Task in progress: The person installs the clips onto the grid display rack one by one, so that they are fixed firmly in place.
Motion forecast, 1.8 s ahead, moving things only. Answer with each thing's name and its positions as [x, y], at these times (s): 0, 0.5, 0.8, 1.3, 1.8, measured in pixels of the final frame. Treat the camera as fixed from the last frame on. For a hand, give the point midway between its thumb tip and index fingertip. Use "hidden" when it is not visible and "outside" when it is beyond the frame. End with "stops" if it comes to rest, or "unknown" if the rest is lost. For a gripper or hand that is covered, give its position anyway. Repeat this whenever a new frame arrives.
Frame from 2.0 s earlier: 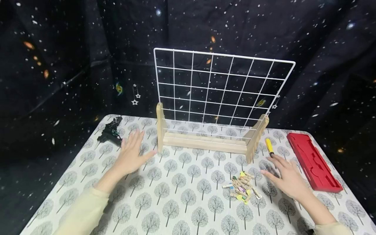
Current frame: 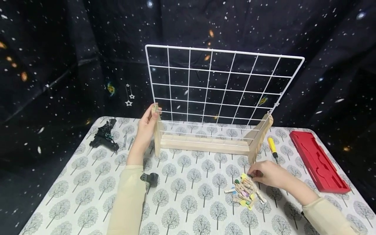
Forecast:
green heart clip: [251, 176] [237, 151] [210, 124] [163, 82] [147, 34]
right hand: [246, 176] [232, 151] [206, 126] [155, 84] [143, 29]

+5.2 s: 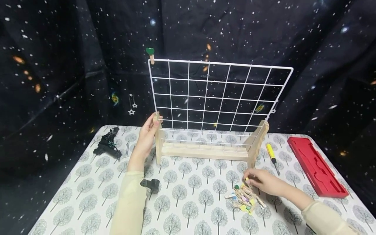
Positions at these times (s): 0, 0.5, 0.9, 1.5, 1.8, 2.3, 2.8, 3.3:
bright yellow heart clip: [247, 181] [239, 164] [206, 147] [170, 84] [165, 56] [158, 52] stops
right hand: [241, 179] [232, 162] [199, 149] [165, 81] [161, 53] [157, 48] stops

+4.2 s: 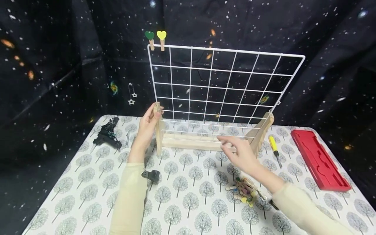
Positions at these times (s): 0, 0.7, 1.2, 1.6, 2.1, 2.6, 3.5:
white heart clip: [262, 195] [262, 195] [261, 192] [262, 178] [227, 146] [194, 63] [179, 41]
right hand: [216, 141] [256, 194] [257, 191] [257, 178] [225, 145] [197, 64] [174, 35]

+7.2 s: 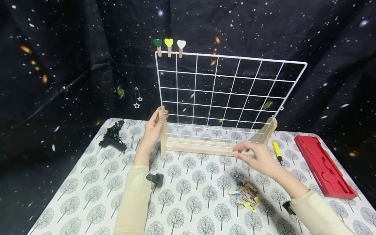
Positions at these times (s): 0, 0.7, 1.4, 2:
pale yellow heart clip: [237, 153] [201, 80] [198, 43] [191, 49]
right hand: [230, 151] [196, 78] [192, 39] [187, 46]

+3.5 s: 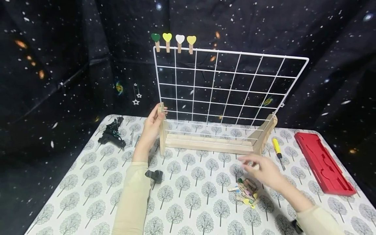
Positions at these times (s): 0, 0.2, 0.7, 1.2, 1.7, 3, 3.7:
orange heart clip: [247, 186] [247, 186] [248, 184] [249, 181] [239, 164] [210, 40] [205, 44]
right hand: [236, 161] [246, 174] [242, 179] [244, 180] [233, 163] [205, 38] [200, 41]

